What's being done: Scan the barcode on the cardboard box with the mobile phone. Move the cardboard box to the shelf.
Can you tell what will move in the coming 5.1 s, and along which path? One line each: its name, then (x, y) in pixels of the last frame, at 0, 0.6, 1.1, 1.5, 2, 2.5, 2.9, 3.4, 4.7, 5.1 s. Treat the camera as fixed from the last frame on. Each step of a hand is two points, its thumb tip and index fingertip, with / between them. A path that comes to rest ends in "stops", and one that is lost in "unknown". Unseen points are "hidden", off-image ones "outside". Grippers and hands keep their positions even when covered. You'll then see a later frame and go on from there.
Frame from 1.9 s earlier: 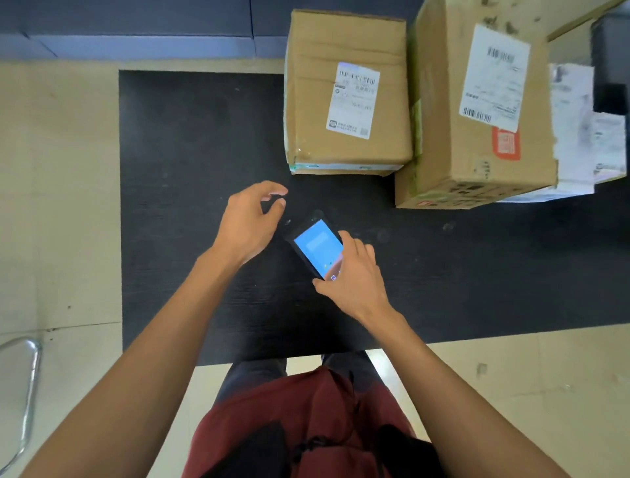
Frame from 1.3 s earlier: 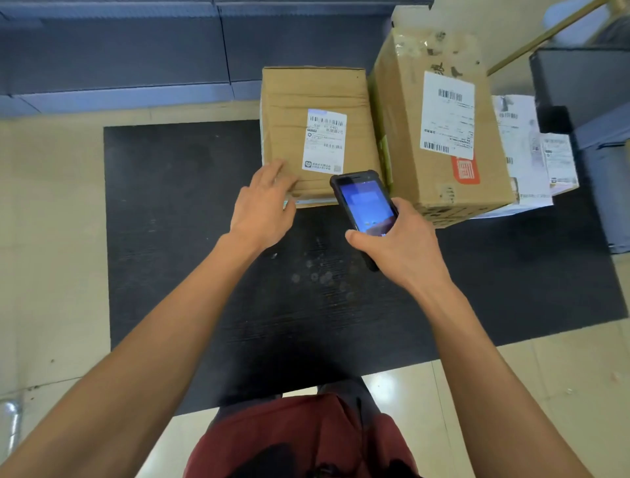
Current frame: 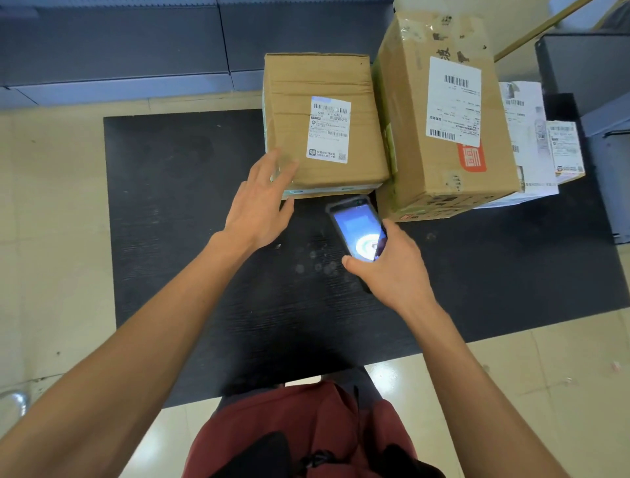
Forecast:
black mobile phone: (361, 239) (318, 285) (319, 287) (319, 287) (319, 287) (319, 287) (319, 287) (319, 287) hidden hidden
square cardboard box with white and green tape: (324, 124) (324, 124) (324, 124) (323, 123) (309, 127) (286, 93) (358, 3) outside outside outside
left hand: (285, 201)/(292, 163) (263, 239)/(260, 196) (268, 227)/(263, 184) (303, 192)/(287, 139) (290, 195)/(268, 142) (260, 179)/(216, 106) (313, 145)/(258, 14) (557, 264)/outside outside outside
right hand: (346, 257)/(381, 224) (303, 306)/(337, 273) (314, 281)/(346, 253) (344, 192)/(373, 145) (336, 195)/(354, 154) (323, 184)/(340, 132) (401, 156)/(454, 79) outside outside outside

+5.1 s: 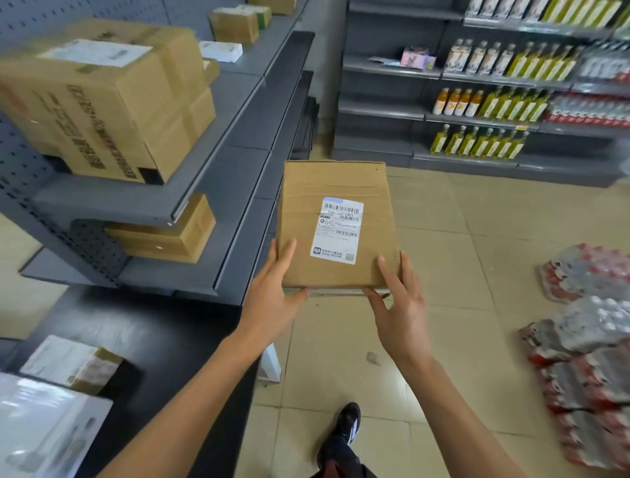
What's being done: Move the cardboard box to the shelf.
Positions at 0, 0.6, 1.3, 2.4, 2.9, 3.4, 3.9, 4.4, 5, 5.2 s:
square cardboard box with white and green tape: (338, 227) (364, 169) (334, 116) (285, 132) (265, 156) (262, 161) (244, 164) (221, 164) (213, 162) (212, 163)
left hand: (313, 286)/(294, 229) (347, 211)/(332, 167) (322, 143)/(309, 113) (300, 143)/(275, 127) (288, 161)/(261, 148) (295, 167)/(272, 157) (277, 164)/(255, 157) (252, 161)/(231, 157) (249, 157)/(223, 156) (248, 159)/(223, 157)
right hand: (370, 286)/(381, 257) (389, 213)/(397, 188) (358, 145)/(360, 127) (321, 133)/(311, 118) (302, 143)/(291, 135) (302, 141)/(291, 137) (285, 143)/(274, 140) (261, 143)/(250, 138) (254, 142)/(243, 136) (257, 146)/(245, 135)

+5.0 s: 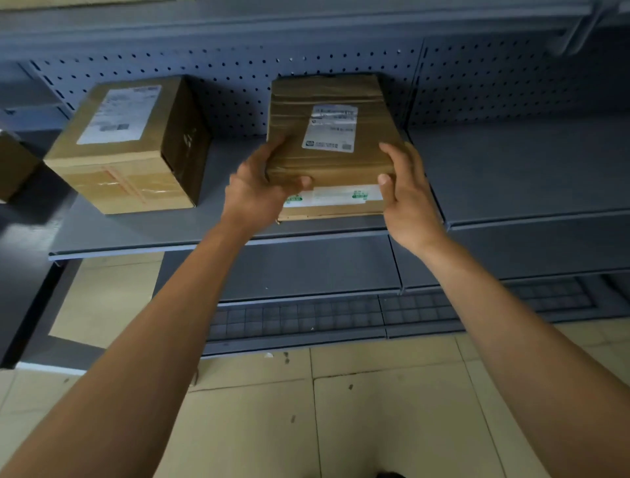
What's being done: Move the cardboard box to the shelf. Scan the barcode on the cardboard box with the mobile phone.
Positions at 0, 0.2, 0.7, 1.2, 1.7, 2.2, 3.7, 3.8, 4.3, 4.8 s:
square cardboard box with white and green tape: (333, 146) (332, 146) (335, 159) (335, 159) (335, 159) (335, 159) hidden hidden hidden hidden
left hand: (312, 182)/(285, 137) (310, 184)/(280, 139) (267, 235)/(247, 207) outside unknown
right hand: (386, 175)/(383, 145) (383, 185)/(389, 146) (379, 243)/(381, 201) (25, 335)/(42, 265) unknown

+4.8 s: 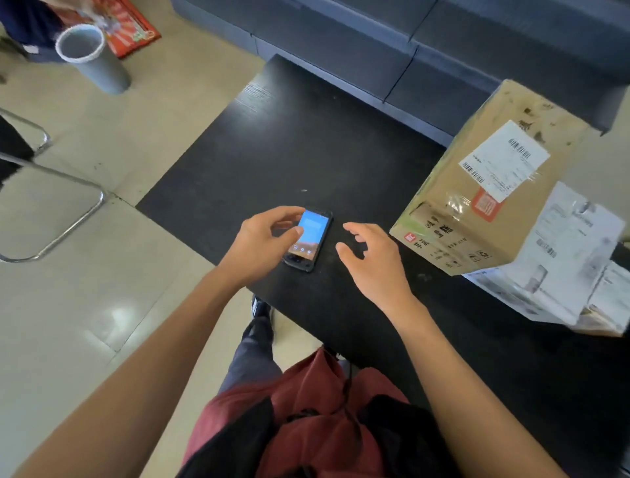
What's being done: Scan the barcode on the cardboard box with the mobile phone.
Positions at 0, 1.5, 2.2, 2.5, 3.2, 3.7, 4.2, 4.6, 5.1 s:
black mobile phone: (309, 239) (312, 233) (390, 219) (494, 249) (532, 235) (527, 225) (548, 212) (555, 202) (476, 180)
left hand: (297, 228)/(304, 211) (278, 200)/(288, 197) (332, 195)/(345, 174) (413, 194)/(428, 169) (437, 220)/(454, 207) (436, 223)/(452, 206) (435, 225)/(451, 208) (434, 227)/(451, 208) (391, 212)/(405, 196)
right hand: (340, 243)/(345, 224) (289, 241)/(333, 235) (365, 231)/(416, 225) (460, 253)/(499, 257) (495, 244)/(532, 248) (495, 232)/(528, 243) (516, 219)/(540, 241) (522, 211)/(554, 236) (440, 202)/(486, 191)

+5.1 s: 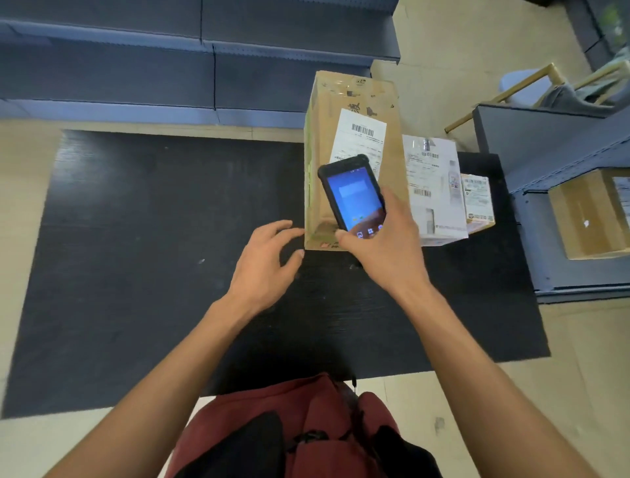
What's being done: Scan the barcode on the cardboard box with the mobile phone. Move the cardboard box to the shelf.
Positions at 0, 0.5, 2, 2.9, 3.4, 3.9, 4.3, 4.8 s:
black mobile phone: (355, 203) (249, 269) (260, 300) (260, 300) (260, 300) (260, 300) (260, 300) hidden
long cardboard box with red logo: (354, 150) (354, 150) (354, 150) (344, 163) (423, 99) (608, 266) outside outside
left hand: (299, 251)/(301, 229) (197, 275)/(196, 254) (301, 237)/(297, 194) (321, 229)/(314, 160) (358, 208)/(362, 106) (504, 363)/(581, 285) outside outside
right hand: (337, 231)/(365, 199) (239, 298)/(270, 251) (374, 245)/(396, 217) (353, 234)/(384, 195) (405, 223)/(469, 177) (534, 389)/outside outside outside

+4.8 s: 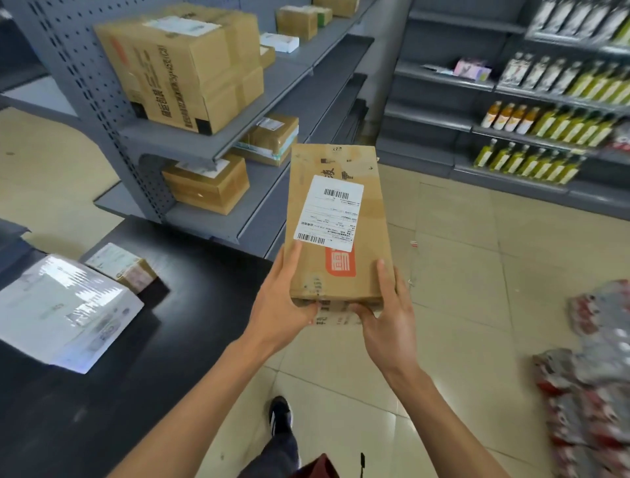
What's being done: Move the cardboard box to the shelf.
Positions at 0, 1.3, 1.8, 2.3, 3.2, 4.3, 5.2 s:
long cardboard box with red logo: (338, 228) (410, 122) (414, 99) (406, 73) (354, 73) (331, 76) (325, 84)
left hand: (321, 305)/(304, 236) (393, 166)/(387, 122) (400, 139)/(393, 101) (393, 107)/(387, 77) (361, 103)/(344, 78) (344, 99)/(332, 89) (336, 105)/(327, 93)
right hand: (356, 307)/(382, 262) (414, 175)/(434, 146) (419, 144)/(434, 119) (411, 109)/(423, 89) (371, 91)/(369, 81) (349, 96)/(341, 88) (336, 86)/(325, 76)

